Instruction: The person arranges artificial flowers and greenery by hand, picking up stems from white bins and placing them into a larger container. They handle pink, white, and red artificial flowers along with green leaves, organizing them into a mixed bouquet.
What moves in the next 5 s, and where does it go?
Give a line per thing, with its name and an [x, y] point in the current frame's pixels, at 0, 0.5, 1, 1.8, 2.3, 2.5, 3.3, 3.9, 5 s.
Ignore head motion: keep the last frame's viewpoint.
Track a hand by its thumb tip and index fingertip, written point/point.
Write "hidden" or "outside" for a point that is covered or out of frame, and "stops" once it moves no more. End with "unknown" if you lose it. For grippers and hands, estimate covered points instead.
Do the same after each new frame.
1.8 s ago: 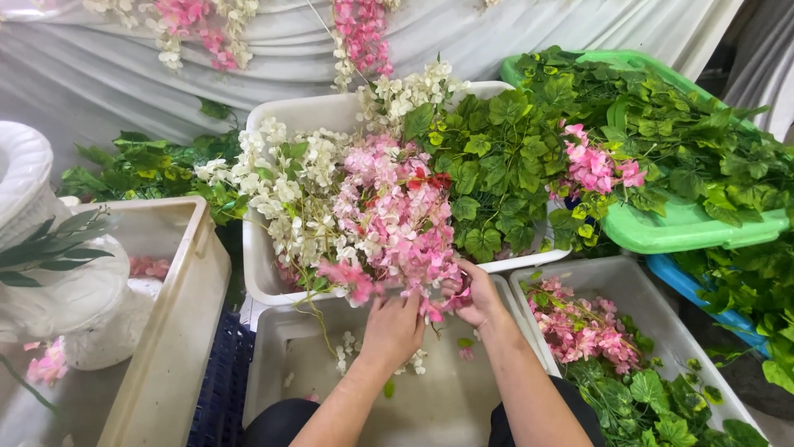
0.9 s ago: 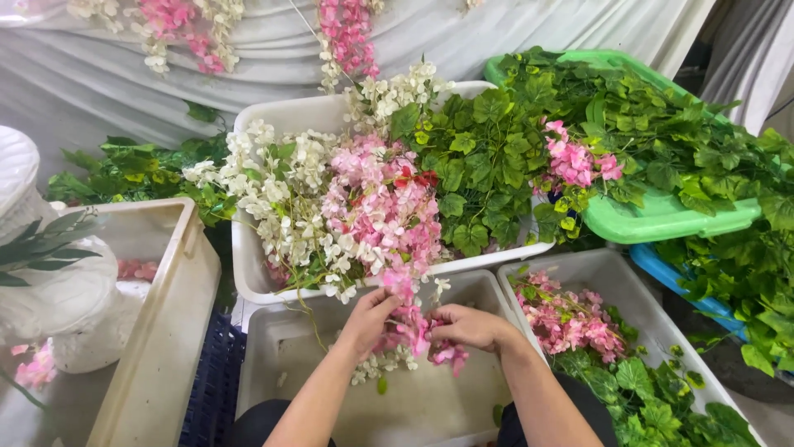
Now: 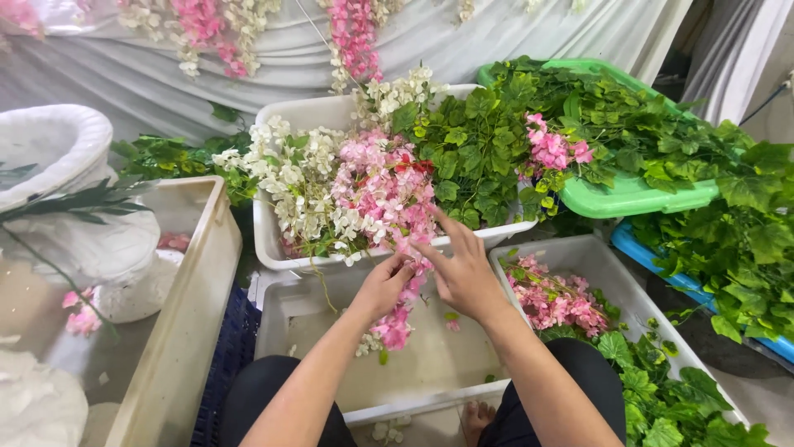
bright pink flower sprig: [397, 310] [390, 344] [392, 256] [372, 239] [370, 241] [379, 244] [455, 226] [548, 260] [553, 277]
left hand: [414, 269]/[418, 272] [425, 266]/[420, 271] [409, 243]/[403, 236] [358, 212]/[357, 190] [349, 193]/[354, 195] [352, 189]/[355, 189] [419, 233]/[418, 227] [522, 255]/[522, 251] [466, 224]/[465, 214]
right hand: [436, 262]/[409, 239] [454, 262]/[434, 239] [448, 218]/[446, 186] [417, 235]/[423, 238] [390, 254]/[397, 243] [386, 269]/[391, 247] [501, 241]/[495, 245] [582, 271]/[585, 269] [476, 218]/[479, 216]

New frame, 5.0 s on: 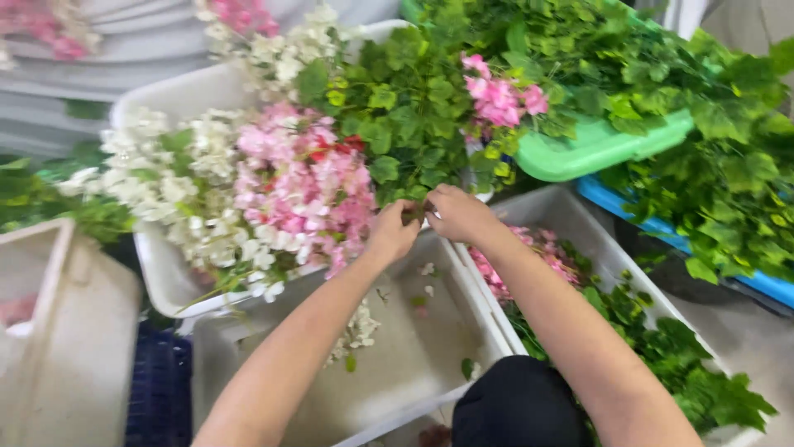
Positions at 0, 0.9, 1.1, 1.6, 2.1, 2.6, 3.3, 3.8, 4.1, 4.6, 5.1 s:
red flower sprig: [335, 147] [335, 147] [335, 147] [350, 166] [352, 177] [358, 168] [381, 162] [353, 184] [344, 197] [353, 194] [346, 191]
left hand: [419, 224]/[416, 210] [308, 226]/[285, 192] [309, 213]/[294, 198] [331, 241]/[332, 231] [338, 269]/[340, 261] [328, 231]/[325, 184] [308, 233]/[301, 222] [302, 226]/[298, 193] [333, 222]/[337, 216] [346, 221]/[339, 211] [325, 227]/[334, 226]
right hand: [429, 217]/[432, 212] [333, 221]/[334, 203] [333, 217]/[335, 202] [333, 192]/[348, 199] [355, 188]/[356, 199] [359, 198]/[353, 200] [396, 162]/[391, 170] [353, 203]/[355, 205] [348, 226]/[350, 224] [336, 266]/[337, 267] [361, 191]/[360, 197]

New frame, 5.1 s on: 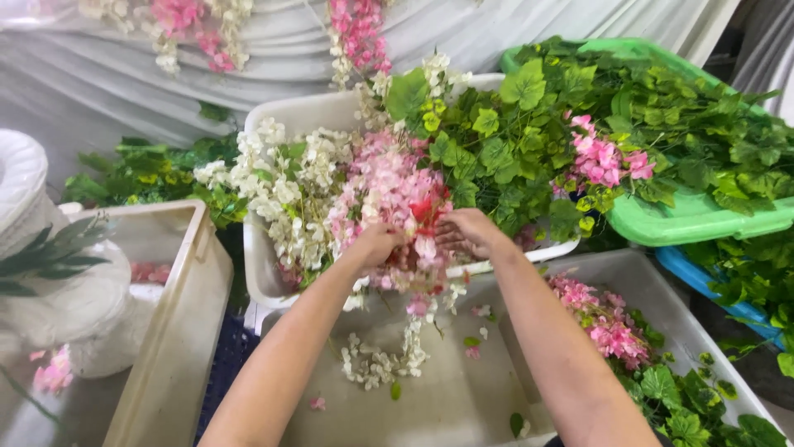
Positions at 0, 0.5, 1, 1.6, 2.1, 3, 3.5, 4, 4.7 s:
red flower sprig: [426, 214] [437, 225] [446, 171] [439, 124] [448, 193] [490, 315] [492, 317] [572, 287] [574, 288]
left hand: [403, 243]/[409, 243] [419, 243]/[418, 242] [410, 237]/[410, 224] [420, 212]/[433, 189] [410, 235]/[411, 228] [457, 231]/[455, 238] [460, 251]/[462, 252] [504, 269]/[500, 269] [565, 309]/[547, 297]
right hand: [439, 216]/[436, 222] [443, 210]/[442, 204] [463, 155]/[453, 157] [466, 73]/[444, 96] [470, 199]/[464, 207] [442, 296]/[451, 274] [479, 302]/[470, 305] [592, 291]/[584, 277] [587, 301]/[600, 273]

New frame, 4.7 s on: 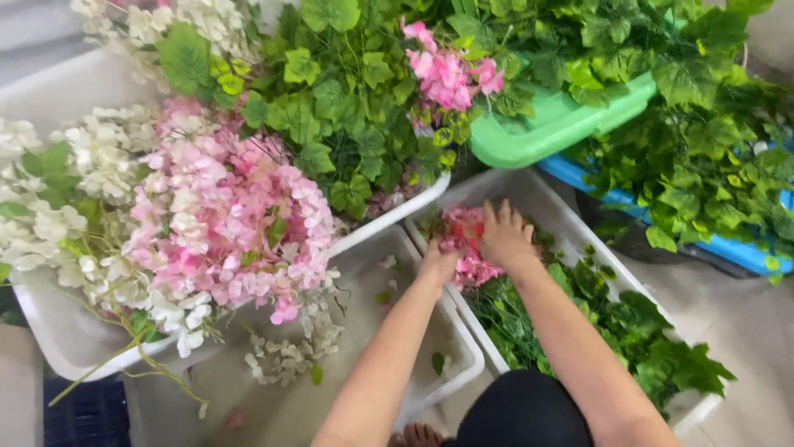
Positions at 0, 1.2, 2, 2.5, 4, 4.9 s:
red flower sprig: [464, 231] [504, 239] stops
long-stemmed pale pink wisteria: [230, 217] [233, 213] [240, 222] [240, 237] [195, 266] [216, 279]
left hand: [463, 251]/[447, 241] [303, 299]/[301, 276] [277, 265]/[280, 263] [311, 284]/[302, 293] [188, 259]/[194, 263] [157, 259]/[144, 222]
right hand: [482, 237]/[490, 204] [292, 228]/[315, 208] [272, 254]/[288, 245] [298, 257]/[297, 244] [231, 199]/[256, 158] [271, 183]/[255, 198]

